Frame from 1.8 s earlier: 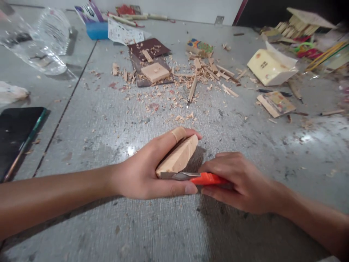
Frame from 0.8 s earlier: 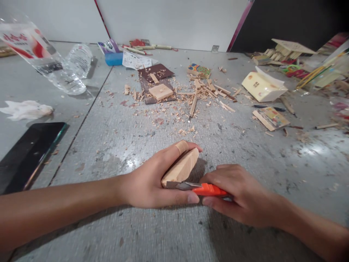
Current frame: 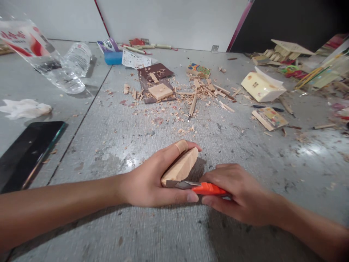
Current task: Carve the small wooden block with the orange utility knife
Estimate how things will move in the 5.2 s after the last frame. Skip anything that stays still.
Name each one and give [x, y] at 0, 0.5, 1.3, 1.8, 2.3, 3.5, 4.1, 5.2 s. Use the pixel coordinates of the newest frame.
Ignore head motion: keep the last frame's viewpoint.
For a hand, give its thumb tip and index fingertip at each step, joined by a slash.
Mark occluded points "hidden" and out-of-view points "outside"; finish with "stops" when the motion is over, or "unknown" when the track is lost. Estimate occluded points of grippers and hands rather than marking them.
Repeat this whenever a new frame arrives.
left hand: [203, 205]/[202, 153] [202, 207]/[201, 154] [201, 203]/[201, 154] [200, 203]/[201, 155] [196, 196]/[200, 151] [192, 202]/[203, 153] [200, 203]/[202, 153] [202, 205]/[202, 153]

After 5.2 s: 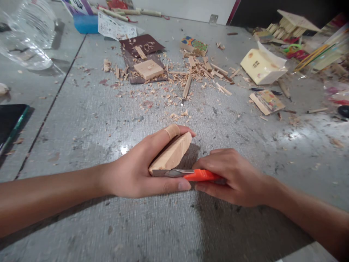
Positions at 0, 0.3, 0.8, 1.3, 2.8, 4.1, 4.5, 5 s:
left hand: [194, 193]/[196, 139] [194, 193]/[196, 139] [192, 190]/[196, 139] [188, 184]/[195, 138] [193, 191]/[195, 139] stops

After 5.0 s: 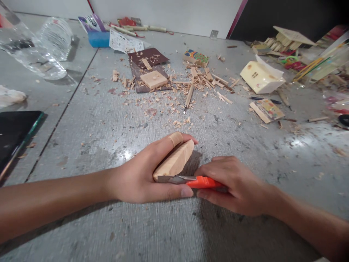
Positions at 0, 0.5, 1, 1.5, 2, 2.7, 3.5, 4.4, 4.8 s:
small wooden block: [174, 161] [175, 160] [175, 160] [174, 159] [175, 159] [175, 159] [171, 156] [163, 145] [169, 151]
orange utility knife: [198, 182] [196, 182] [195, 183] [195, 182] [192, 184] [193, 184] [194, 189] [204, 175] [200, 182]
left hand: [195, 197]/[198, 146] [193, 198]/[199, 146] [190, 194]/[198, 145] [191, 192]/[197, 144] [193, 196]/[199, 144] [191, 201]/[200, 144] [189, 231]/[195, 135] [193, 187]/[180, 126] [200, 207]/[186, 129]
right hand: [196, 193]/[202, 191] [196, 192]/[201, 190] [196, 193]/[197, 190] [197, 193]/[196, 189] [196, 193]/[197, 188] [197, 194]/[199, 188] [196, 204]/[198, 198] [201, 187]/[205, 187] [196, 194]/[201, 188]

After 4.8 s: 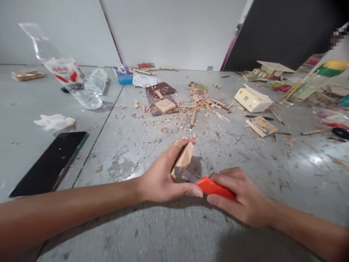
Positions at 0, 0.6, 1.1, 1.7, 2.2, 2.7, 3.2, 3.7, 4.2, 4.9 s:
small wooden block: [183, 159] [159, 180] [167, 189] [167, 188] [163, 189] [168, 189] [169, 191] [167, 189] [168, 195] [169, 195]
orange utility knife: [208, 186] [193, 202] [195, 216] [197, 211] [197, 210] [195, 217] [196, 215] [196, 211] [196, 213] [197, 215]
left hand: [209, 197]/[194, 143] [188, 212]/[174, 160] outside/[182, 168] [191, 242]/[178, 165] [183, 244]/[178, 166] [191, 258]/[184, 169] [189, 259]/[183, 170] [189, 238]/[180, 168] [185, 248]/[186, 176] [191, 250]/[188, 175]
right hand: [205, 195]/[209, 194] [192, 217]/[197, 207] [201, 236]/[199, 216] [197, 228]/[201, 216] [197, 227]/[200, 215] [198, 239]/[201, 223] [201, 239]/[198, 220] [198, 229]/[205, 218] [203, 238]/[201, 217] [202, 240]/[204, 222]

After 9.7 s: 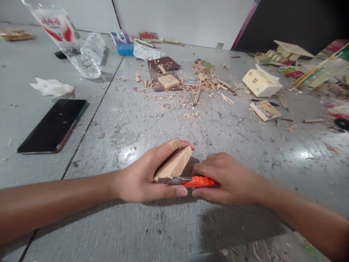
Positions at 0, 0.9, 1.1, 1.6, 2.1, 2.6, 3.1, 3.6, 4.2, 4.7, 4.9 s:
left hand: [192, 196]/[194, 152] [192, 195]/[194, 153] [191, 196]/[195, 153] [192, 195]/[194, 153] [192, 195]/[194, 152] [191, 196]/[194, 154] [190, 195]/[194, 152] [189, 196]/[194, 152] [189, 205]/[191, 145] [192, 200]/[191, 144] [191, 201]/[191, 145]
right hand: [189, 194]/[195, 183] [189, 193]/[196, 183] [189, 193]/[197, 183] [189, 194]/[196, 183] [189, 194]/[197, 183] [189, 194]/[196, 183] [189, 193]/[196, 182] [190, 193]/[194, 179] [195, 198]/[199, 186] [193, 195]/[198, 185] [193, 193]/[200, 184]

